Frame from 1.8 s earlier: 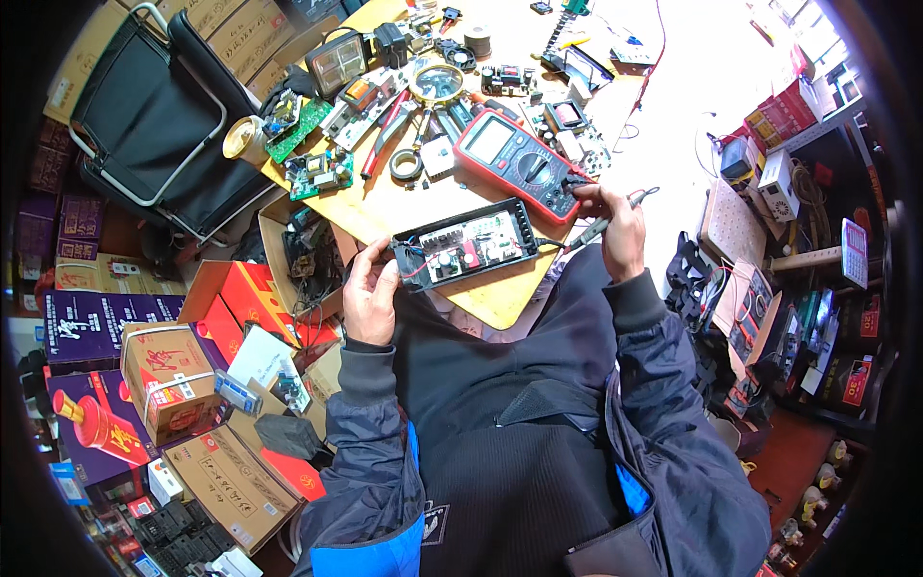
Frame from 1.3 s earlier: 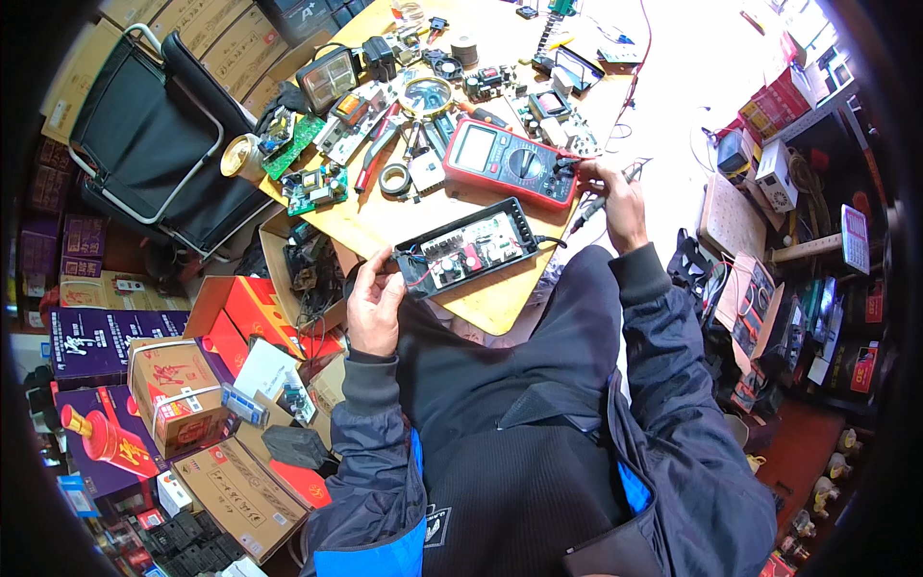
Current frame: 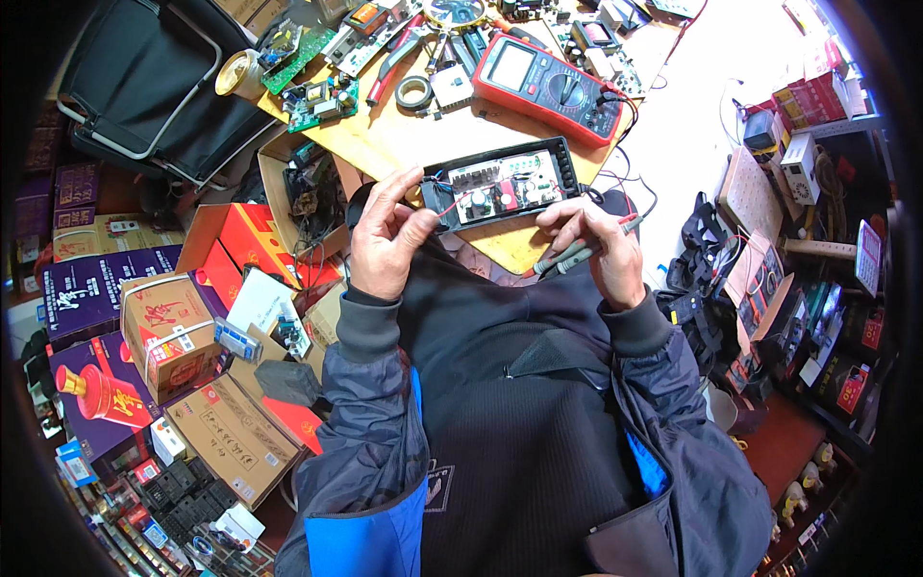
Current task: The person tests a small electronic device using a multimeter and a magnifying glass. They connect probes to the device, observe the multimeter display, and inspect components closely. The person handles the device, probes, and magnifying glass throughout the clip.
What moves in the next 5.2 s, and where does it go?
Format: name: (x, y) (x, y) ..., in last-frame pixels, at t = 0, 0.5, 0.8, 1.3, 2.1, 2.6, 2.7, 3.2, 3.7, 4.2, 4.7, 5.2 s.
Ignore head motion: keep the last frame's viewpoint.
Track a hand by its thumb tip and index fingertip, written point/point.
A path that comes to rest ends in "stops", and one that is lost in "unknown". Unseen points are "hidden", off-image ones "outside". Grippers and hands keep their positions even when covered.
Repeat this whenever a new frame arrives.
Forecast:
open black charger case with circuit board: (499, 185) (500, 185) (498, 185) (499, 186) (499, 185) (496, 183) (497, 183) (498, 185) (498, 185) (498, 185) (498, 182) (497, 205)
pair of multimeter test probes: (580, 251) (574, 250) (575, 247) (576, 245) (574, 245) (616, 249) (644, 236) (637, 21) (519, 9) (528, 21) stops
left hand: (439, 219)/(419, 170) (429, 205)/(426, 174) (430, 202)/(415, 167) (426, 201)/(417, 170) (418, 175)/(419, 170) (402, 170)/(409, 166) (393, 175)/(401, 169) (395, 213)/(401, 205) (386, 229)/(391, 219) (393, 225)/(396, 213) (400, 216)/(432, 226) (413, 217)/(440, 213)
right hand: (594, 209)/(558, 242) (586, 213)/(545, 219) (590, 206)/(548, 207) (592, 207)/(551, 207) (587, 206)/(548, 209) (658, 209)/(616, 226) (690, 199)/(650, 216) (648, 19)/(625, 14) outside (523, 5)/(528, 19) (578, 212)/(573, 136) (572, 238)/(568, 158)

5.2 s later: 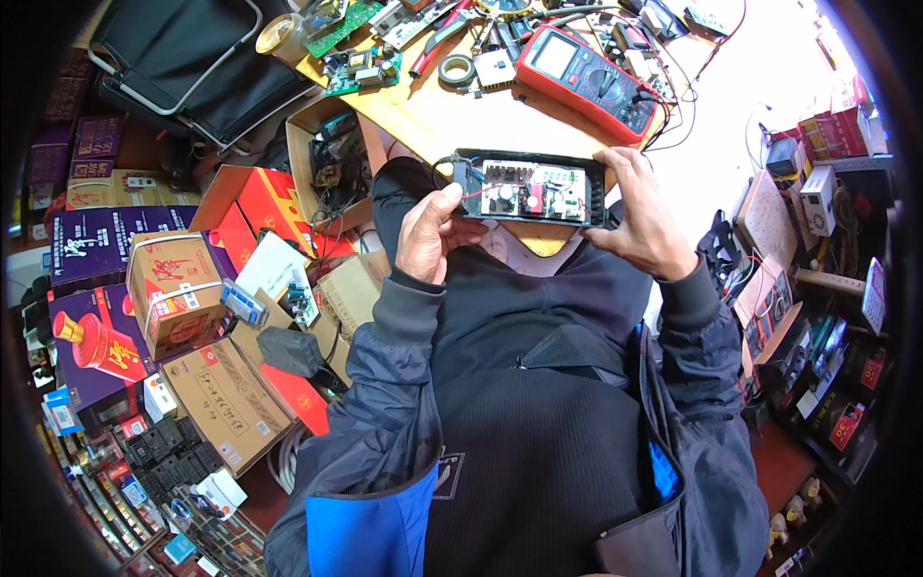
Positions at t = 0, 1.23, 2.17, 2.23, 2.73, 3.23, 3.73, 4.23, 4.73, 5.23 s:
open black charger case with circuit board: (528, 189) (526, 228) (540, 232) stops
left hand: (444, 190)/(469, 191) (445, 217)/(459, 188) (524, 247)/(489, 201) (525, 247)/(489, 201) (526, 249)/(489, 203) (527, 244)/(490, 203) (506, 247)/(487, 199) (514, 251)/(478, 183) (493, 236)/(474, 182) (466, 219)/(467, 179)
right hand: (597, 231)/(601, 152) (581, 281)/(609, 186) (560, 264)/(608, 188) (558, 265)/(609, 187) (555, 264)/(611, 185) (557, 264)/(612, 186) (556, 265)/(608, 189) (559, 264)/(612, 186) (569, 278)/(614, 184) (578, 289)/(610, 195)

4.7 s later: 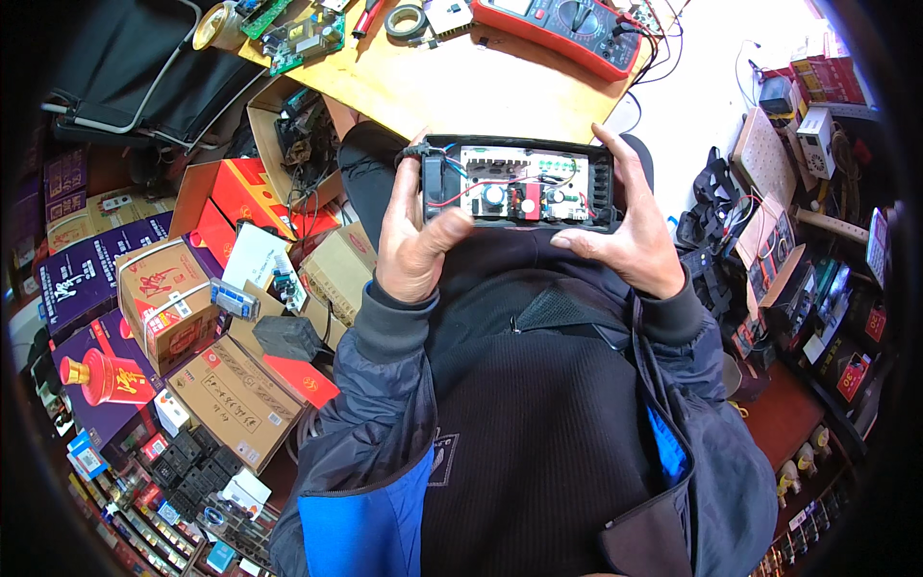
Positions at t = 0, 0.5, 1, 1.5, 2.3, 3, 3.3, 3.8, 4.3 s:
left hand: (463, 202)/(439, 141) (430, 187)/(431, 138) (450, 186)/(429, 152) (454, 210)/(422, 183) (447, 178)/(453, 163) (462, 188)/(451, 184) (459, 188)/(449, 172) (426, 202)/(415, 132) (413, 194)/(422, 132)
right hand: (557, 237)/(599, 127) (568, 247)/(596, 140) (558, 239)/(596, 144) (554, 239)/(597, 143) (545, 237)/(586, 142) (547, 237)/(585, 141) unknown

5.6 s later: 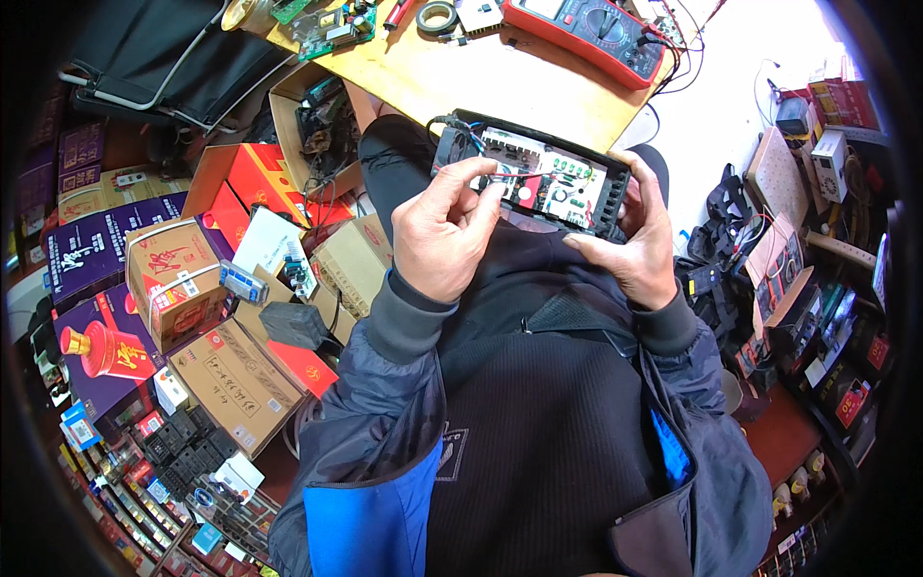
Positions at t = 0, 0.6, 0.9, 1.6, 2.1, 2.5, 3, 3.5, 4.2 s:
open black charger case with circuit board: (531, 175) (532, 175) (530, 175) (528, 175) (525, 129) (524, 119) (523, 122) (521, 120) (516, 119)
left hand: (497, 194)/(492, 168) (493, 190)/(492, 171) (503, 192)/(498, 176) (479, 210)/(499, 184) (458, 157)/(472, 146) (468, 151)/(472, 158) (433, 118)/(439, 141) (412, 125)/(433, 147) (396, 144)/(433, 147)
right hand: (568, 241)/(607, 150) (567, 243)/(607, 150) (568, 243)/(607, 150) (567, 245)/(608, 150) (578, 186)/(600, 96) (584, 170)/(596, 86) (583, 169)/(595, 83) (599, 179)/(622, 86) (597, 145)/(599, 115)

